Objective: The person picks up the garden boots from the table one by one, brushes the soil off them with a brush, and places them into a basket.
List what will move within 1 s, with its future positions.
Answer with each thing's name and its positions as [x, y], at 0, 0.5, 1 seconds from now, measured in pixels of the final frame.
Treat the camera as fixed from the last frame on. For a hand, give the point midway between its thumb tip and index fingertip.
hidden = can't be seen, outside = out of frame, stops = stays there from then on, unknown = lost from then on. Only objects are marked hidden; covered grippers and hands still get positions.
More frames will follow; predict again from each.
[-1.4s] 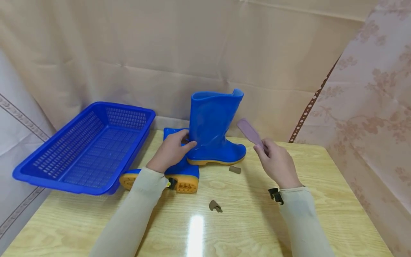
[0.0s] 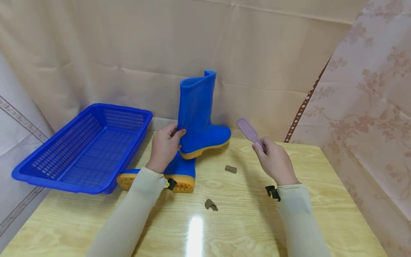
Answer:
blue rubber boot with yellow sole: [200, 120] [175, 107] hidden
left hand: [185, 128] [159, 114] unknown

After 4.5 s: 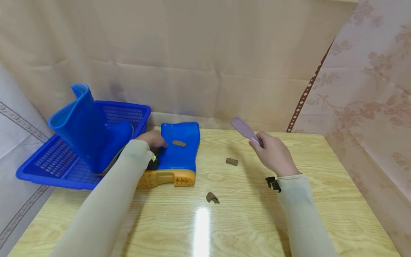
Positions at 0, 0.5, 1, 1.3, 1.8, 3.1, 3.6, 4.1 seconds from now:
blue rubber boot with yellow sole: [174, 157] [179, 147] [187, 131] [187, 130] [191, 131] [190, 135] stops
mauve plastic brush: [245, 131] [244, 130] [245, 130] [245, 131] [245, 132] [239, 124] [234, 116] [224, 123]
left hand: [164, 144] [170, 135] [177, 126] [184, 125] [186, 125] [183, 129] [187, 134] [184, 132]
right hand: [252, 143] [252, 144] [252, 144] [252, 144] [252, 144] [245, 135] [238, 128] [232, 132]

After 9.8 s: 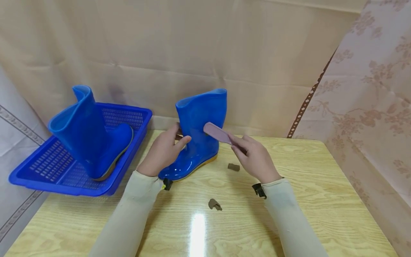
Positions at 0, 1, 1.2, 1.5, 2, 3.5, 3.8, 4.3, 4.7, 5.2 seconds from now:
mauve plastic brush: [222, 136] [231, 138] [232, 138] [229, 135] [221, 138] [232, 127] [234, 128] [241, 124] [258, 115] [254, 117]
right hand: [230, 141] [239, 142] [240, 143] [237, 141] [229, 143] [238, 145] [241, 146] [245, 141] [256, 133] [256, 131]

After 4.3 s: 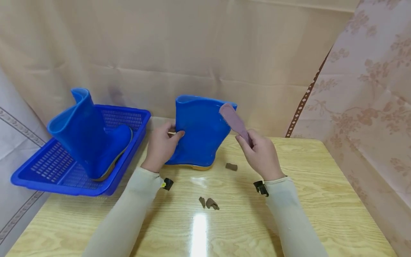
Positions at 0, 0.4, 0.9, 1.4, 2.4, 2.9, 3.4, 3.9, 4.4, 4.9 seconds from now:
mauve plastic brush: [236, 124] [254, 115] [250, 117] [246, 118] [242, 122] [239, 124] [234, 127] [234, 128] [234, 127] [231, 129]
left hand: [183, 129] [185, 135] [184, 134] [185, 128] [190, 131] [194, 128] [188, 139] [205, 153] [189, 130] [184, 134]
right hand: [241, 141] [252, 132] [252, 130] [249, 130] [244, 134] [242, 135] [239, 138] stops

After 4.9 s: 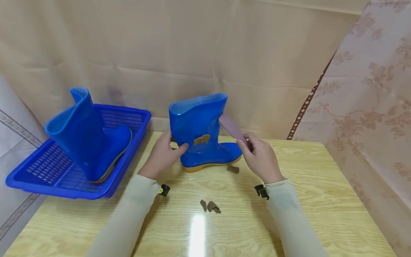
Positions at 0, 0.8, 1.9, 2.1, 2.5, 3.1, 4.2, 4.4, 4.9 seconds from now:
mauve plastic brush: [234, 131] [229, 134] [229, 128] [220, 126] [213, 132] [211, 132] [223, 128] [219, 129] [207, 135]
left hand: [186, 135] [180, 132] [177, 132] [176, 135] [176, 137] [181, 136] [180, 133] [178, 133] [185, 138]
right hand: [239, 141] [236, 144] [235, 137] [229, 136] [223, 140] [221, 141] [229, 134] [226, 136] [217, 142]

